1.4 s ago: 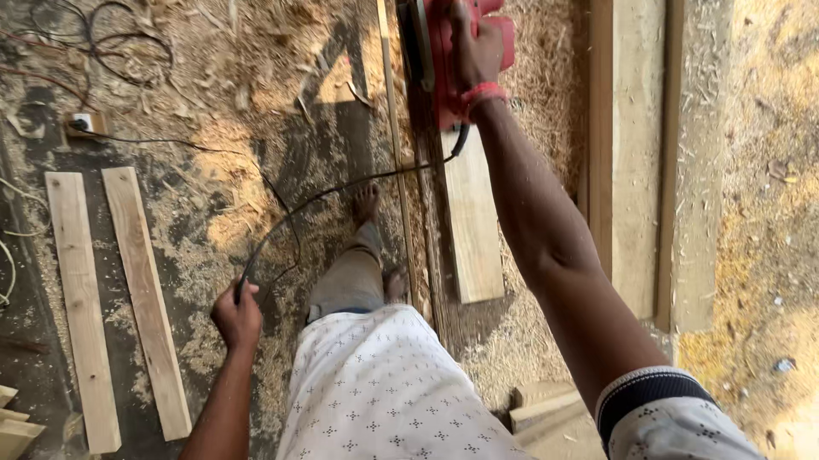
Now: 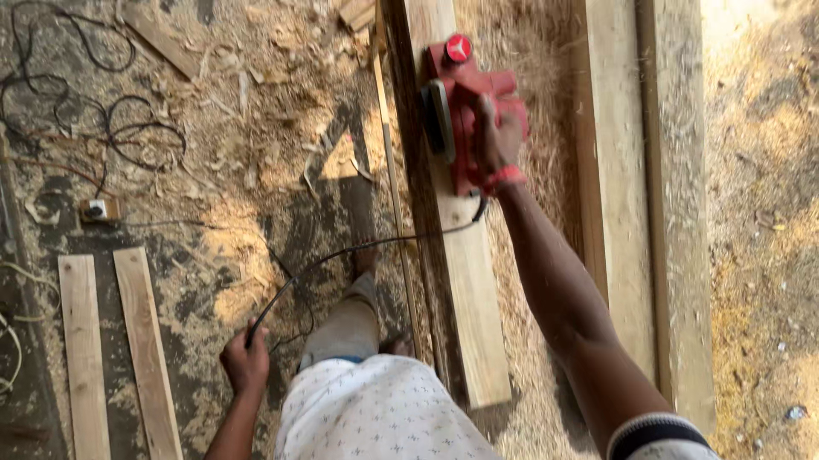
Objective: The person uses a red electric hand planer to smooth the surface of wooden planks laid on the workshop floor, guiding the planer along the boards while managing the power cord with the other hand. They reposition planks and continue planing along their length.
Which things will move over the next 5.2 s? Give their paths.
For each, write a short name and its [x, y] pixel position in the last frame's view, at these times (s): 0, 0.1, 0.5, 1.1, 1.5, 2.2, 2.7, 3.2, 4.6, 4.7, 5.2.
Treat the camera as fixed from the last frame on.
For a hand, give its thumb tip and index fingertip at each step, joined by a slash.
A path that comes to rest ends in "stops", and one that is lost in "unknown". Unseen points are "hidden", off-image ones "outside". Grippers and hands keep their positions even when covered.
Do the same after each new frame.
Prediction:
red electric hand planer: [471, 115] [460, 59] [452, 34] [481, 243] [448, 42] outside [464, 144] outside outside outside [451, 75]
black power cord: [358, 247] [355, 224] [325, 177] [378, 257] [337, 156] [220, 153] [369, 174] [328, 89] [318, 62] [312, 43] [333, 134]
left hand: [254, 320]/[262, 329] [249, 310]/[255, 322] [235, 256]/[249, 268] [297, 233]/[290, 254] [234, 183]/[247, 204] [218, 143]/[231, 166] [283, 142]/[281, 159] [223, 111]/[234, 134] [208, 91]/[220, 112] [204, 90]/[217, 110] [254, 95]/[253, 111]
right hand: [486, 89]/[480, 128] [475, 23]/[469, 66] [457, 5]/[451, 51] [489, 260]/[480, 272] [458, 39]/[454, 71] outside [476, 165]/[465, 172] outside outside outside [455, 83]/[446, 95]

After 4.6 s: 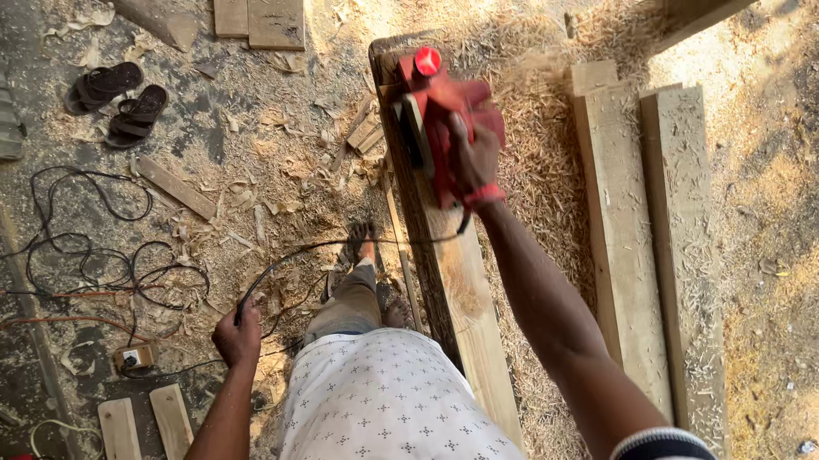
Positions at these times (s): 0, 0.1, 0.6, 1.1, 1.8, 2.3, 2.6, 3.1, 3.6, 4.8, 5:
red electric hand planer: [447, 124] [434, 85] [482, 311] [439, 142] [479, 268] [445, 81] [453, 182] [471, 264] [421, 102] [551, 262] [552, 267]
black power cord: [343, 241] [337, 226] [363, 314] [337, 246] [382, 301] [337, 235] [335, 262] [381, 300] [326, 229] [486, 247] [486, 278]
left hand: [246, 300]/[257, 312] [242, 303]/[255, 314] [288, 294]/[287, 302] [248, 300]/[257, 310] [286, 278]/[284, 301] [247, 304]/[256, 327] [264, 300]/[270, 316] [281, 285]/[284, 302] [243, 292]/[255, 307] [440, 249]/[455, 214] [428, 319]/[445, 287]
right hand: [458, 125]/[458, 152] [443, 81]/[448, 112] [489, 325]/[479, 324] [446, 154]/[442, 169] [487, 283]/[478, 287] [453, 80]/[448, 113] [466, 194]/[460, 216] [481, 294]/[473, 287] [427, 106]/[430, 128] [538, 321]/[561, 321] [512, 359]/[565, 360]

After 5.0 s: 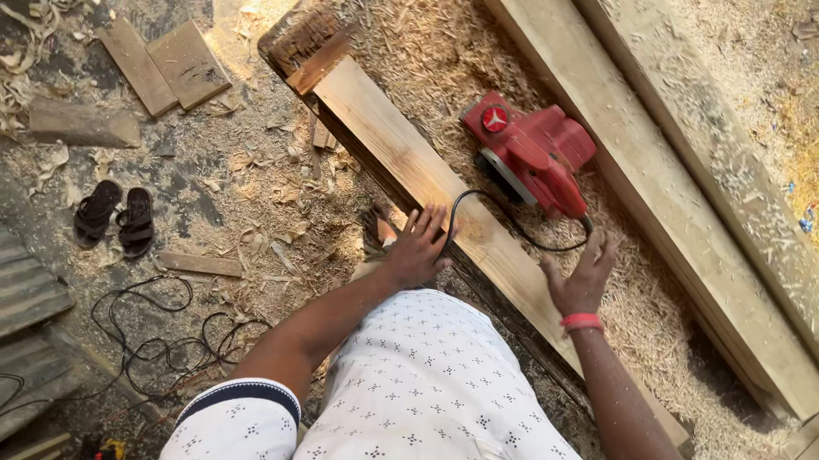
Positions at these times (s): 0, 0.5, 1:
black power cord: [489, 197] [451, 194] [451, 194]
long pale wooden plank: [502, 259] [521, 283] [558, 387]
left hand: [451, 262]/[452, 225] [414, 285]/[407, 291] [503, 356]/[495, 354]
right hand: [547, 257]/[598, 233] [564, 366]/[595, 338] outside/[597, 437]

